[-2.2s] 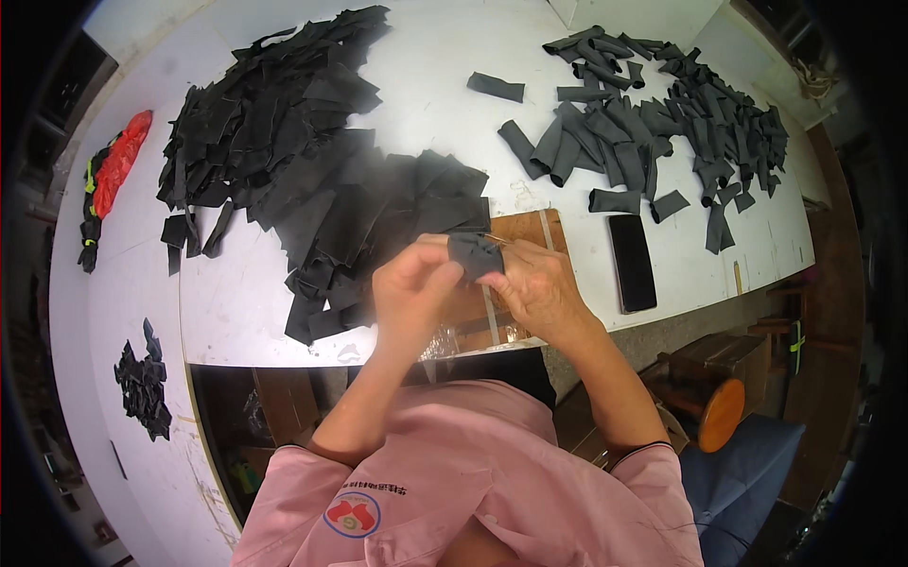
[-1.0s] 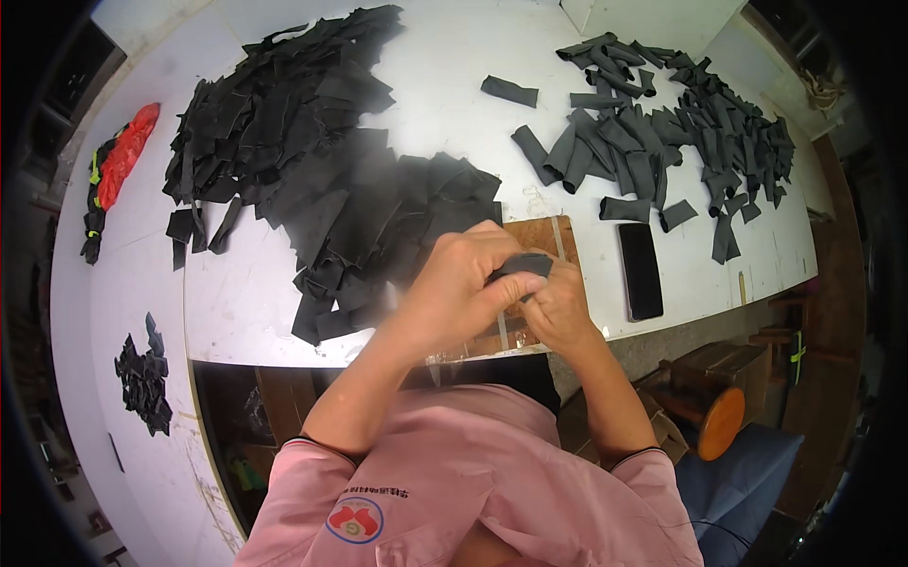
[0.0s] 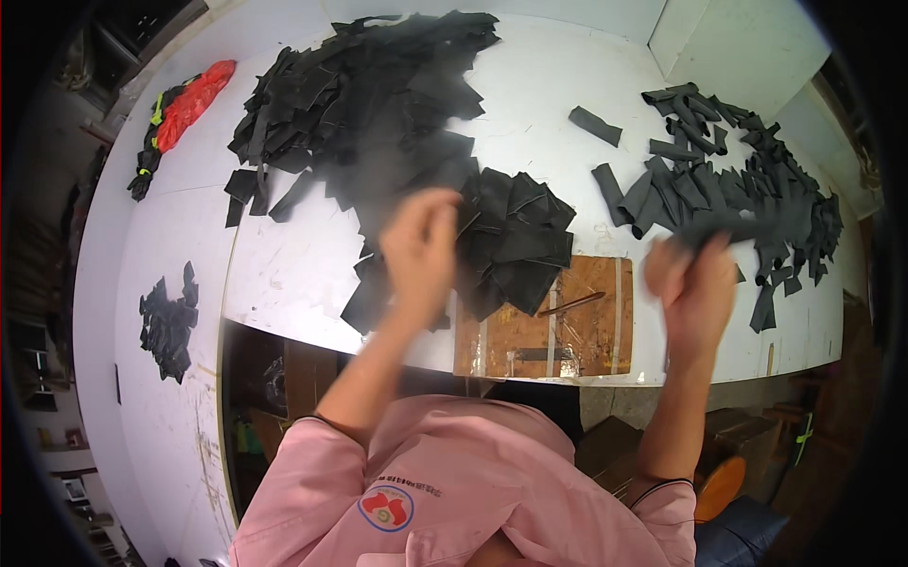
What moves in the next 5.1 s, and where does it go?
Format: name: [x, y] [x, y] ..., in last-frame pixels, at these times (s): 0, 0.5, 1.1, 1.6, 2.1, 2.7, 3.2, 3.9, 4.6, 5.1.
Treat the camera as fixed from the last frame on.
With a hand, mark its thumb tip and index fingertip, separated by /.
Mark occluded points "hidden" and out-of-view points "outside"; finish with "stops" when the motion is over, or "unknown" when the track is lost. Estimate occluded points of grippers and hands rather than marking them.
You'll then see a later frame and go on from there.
dark grey fabric sleeve: hidden hidden [519, 337] [544, 340] [579, 350] [559, 354] [559, 355] [547, 356] [543, 367] [545, 368]
bunch of black fabric pieces: hidden hidden hidden hidden hidden [357, 130] [360, 130] [430, 198] [440, 201] [440, 201]
left hand: [445, 210]/[451, 197] [397, 163]/[395, 158] [494, 339]/[500, 357] [462, 284]/[475, 297] [366, 136]/[348, 107] [339, 130]/[335, 132] [358, 131]/[344, 132] [437, 244]/[409, 226] [370, 143]/[365, 122] [342, 135]/[345, 130]
right hand: [686, 247]/[655, 250] [589, 326]/[570, 337] [505, 334]/[506, 328] [540, 339]/[541, 339] [587, 340]/[584, 354] [562, 348]/[562, 351] [560, 352]/[562, 353] [549, 354]/[555, 363] [544, 364]/[552, 370] [544, 362]/[554, 372]

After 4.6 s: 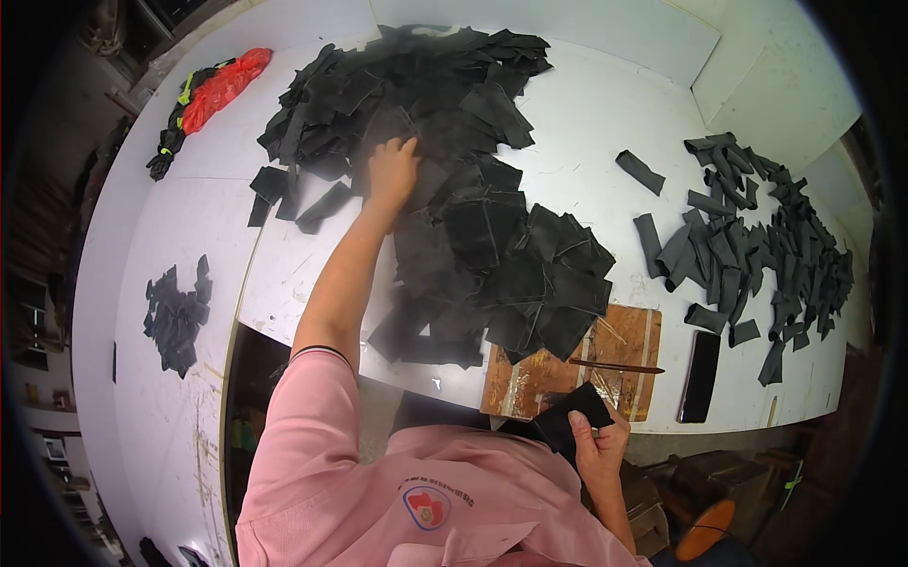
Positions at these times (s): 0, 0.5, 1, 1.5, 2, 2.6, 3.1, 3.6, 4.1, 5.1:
dark grey fabric sleeve: [572, 415] [573, 416] [558, 413] [575, 395] [583, 398] [566, 384] [583, 378] [585, 414] [607, 400] [599, 338]
left hand: [416, 160]/[414, 136] [389, 147]/[392, 141] [449, 240]/[432, 213] [509, 329]/[504, 316] [566, 392]/[564, 396] [572, 409]/[569, 408] [567, 407]/[568, 386] [560, 431]/[588, 394] [597, 389]/[600, 375] [580, 325]/[613, 298]
right hand: [574, 413]/[580, 419] [574, 411]/[581, 421] [560, 412]/[566, 414] [565, 397]/[575, 393] [591, 408]/[600, 394] [574, 417]/[589, 399] [581, 399]/[585, 394] [593, 406]/[588, 417] [616, 408]/[621, 414] [634, 329]/[624, 351]

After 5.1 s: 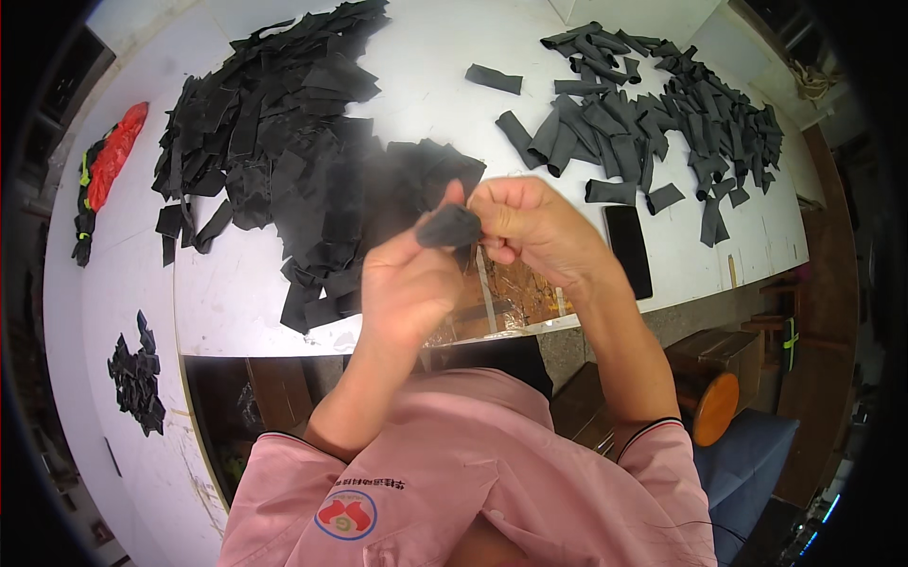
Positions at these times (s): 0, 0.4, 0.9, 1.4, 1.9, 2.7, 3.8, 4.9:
dark grey fabric sleeve: [448, 227] [453, 255] [479, 241] [475, 242] [490, 236] [469, 240] hidden hidden
left hand: [424, 222]/[454, 186] [437, 254]/[463, 194] [465, 240]/[469, 205] [458, 253]/[456, 250] [493, 243]/[490, 232] [429, 223]/[448, 215] [336, 223]/[321, 222] [330, 265]/[328, 258]
right hand: [476, 203]/[482, 232] [477, 207]/[485, 237] [492, 220]/[494, 244] [473, 259]/[499, 254] [480, 260]/[487, 251] [478, 265]/[501, 258] [505, 276]/[486, 300] [372, 237]/[383, 266]

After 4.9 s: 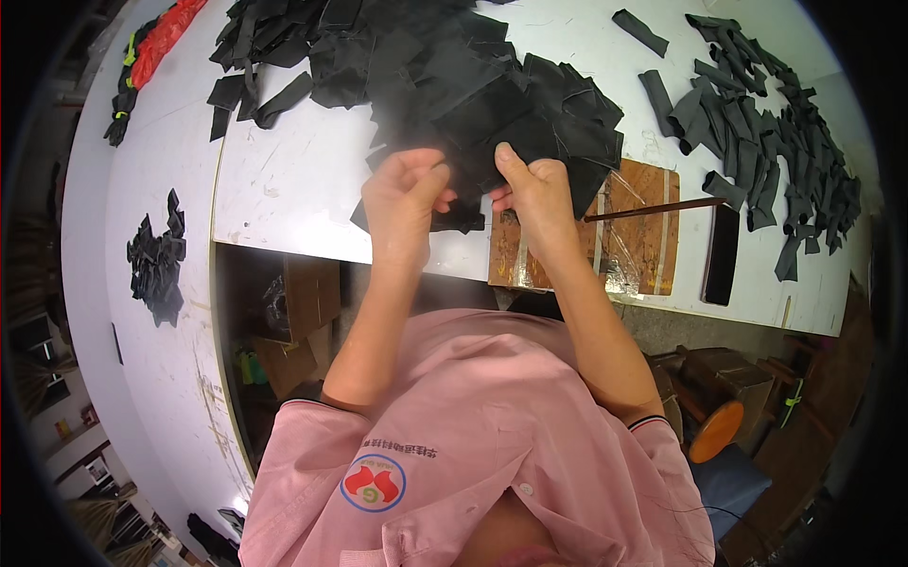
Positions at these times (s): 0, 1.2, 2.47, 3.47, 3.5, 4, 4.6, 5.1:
dark grey fabric sleeve: [490, 160] [506, 175] [540, 214] [631, 203] [630, 201] [634, 194] [657, 200] [630, 172]
left hand: [439, 167]/[437, 158] [477, 190]/[476, 190] [522, 222]/[520, 205] [613, 180]/[634, 169] [616, 183]/[634, 172] [615, 179]/[629, 172] [675, 222]/[669, 205] [643, 165]/[656, 147]
right hand: [499, 148]/[501, 185] [509, 165]/[504, 206] [551, 220]/[546, 232] [648, 189]/[642, 218] [648, 191]/[641, 219] [630, 226]/[658, 213] [626, 221]/[630, 214] [620, 216]/[636, 211]

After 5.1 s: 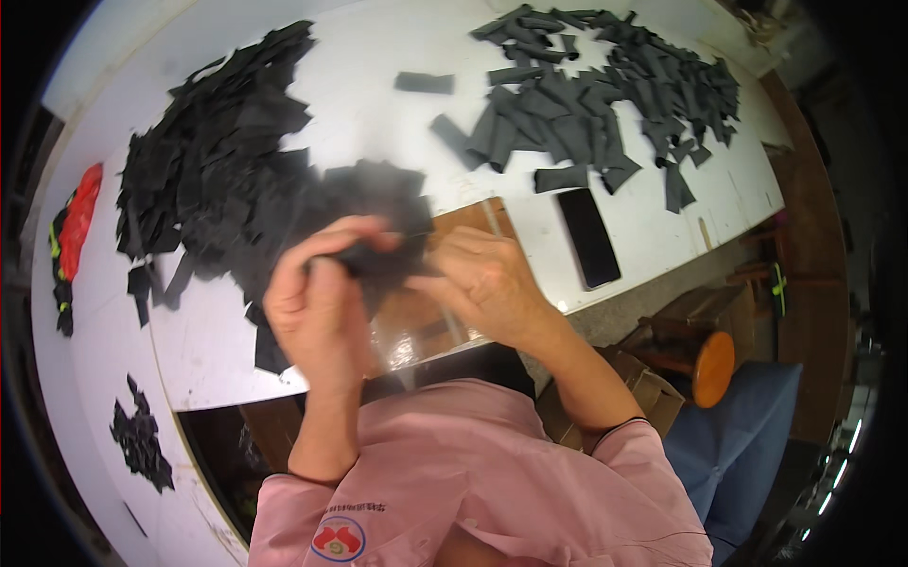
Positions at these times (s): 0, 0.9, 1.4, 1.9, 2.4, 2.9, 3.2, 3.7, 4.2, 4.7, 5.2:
dark grey fabric sleeve: [377, 258] [395, 331] hidden hidden hidden hidden hidden hidden hidden hidden hidden
dark grey fabric sleeve: hidden hidden hidden hidden hidden [324, 314] [340, 351] [322, 358] [330, 369] [316, 353] [324, 335]
left hand: [344, 266]/[356, 241] [287, 320]/[322, 271] [317, 303]/[323, 295] [314, 311]/[306, 297] [279, 266]/[273, 264] [281, 340]/[299, 319] [301, 323]/[312, 322] [315, 359]/[315, 358] [293, 348]/[309, 347] [307, 353]/[311, 355] [316, 339]/[311, 337]
right hand: [411, 287]/[432, 272] [467, 376]/[461, 341] [675, 113]/[667, 122] [504, 364]/[501, 352] [363, 363]/[366, 357] [324, 303]/[354, 317] [347, 344]/[366, 342] [333, 358]/[339, 341] [336, 357]/[336, 348] [328, 354]/[331, 330] [339, 333]/[333, 327]

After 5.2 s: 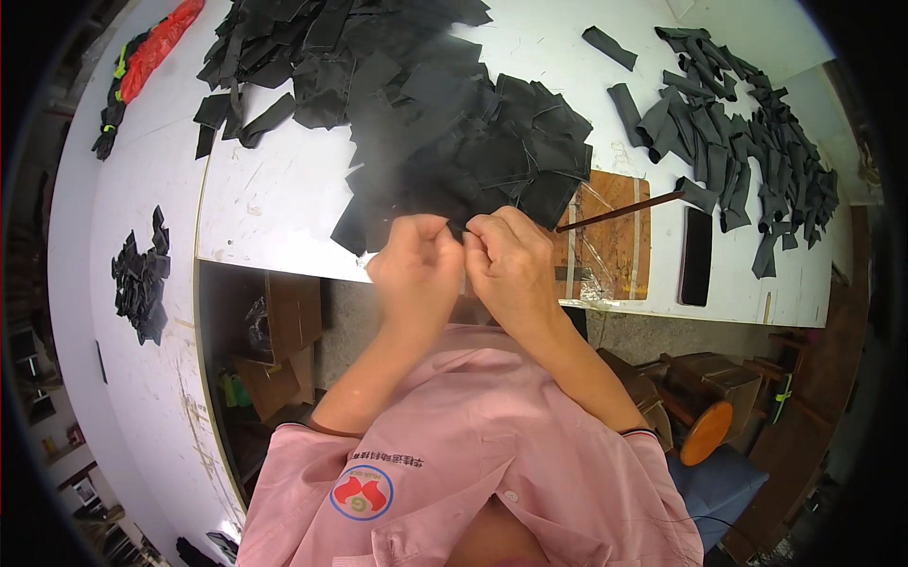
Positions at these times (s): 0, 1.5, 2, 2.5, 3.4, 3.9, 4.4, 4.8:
dark grey fabric sleeve: [457, 231] [645, 194] [642, 208] [610, 205] [617, 207] [593, 196] [852, 169] hidden
left hand: [442, 231]/[439, 228] [621, 155]/[664, 155] [616, 216]/[635, 184] [623, 208]/[628, 189] [650, 224]/[644, 217] [608, 178]/[609, 168] [449, 90]/[437, 76] [405, 78]/[397, 74]
right hand: [476, 235]/[475, 227] [671, 181]/[658, 204] [630, 218]/[626, 194] [596, 233]/[610, 232] [596, 233]/[603, 220] [596, 234]/[608, 233] [816, 140]/[801, 126] [623, 293]/[608, 279]

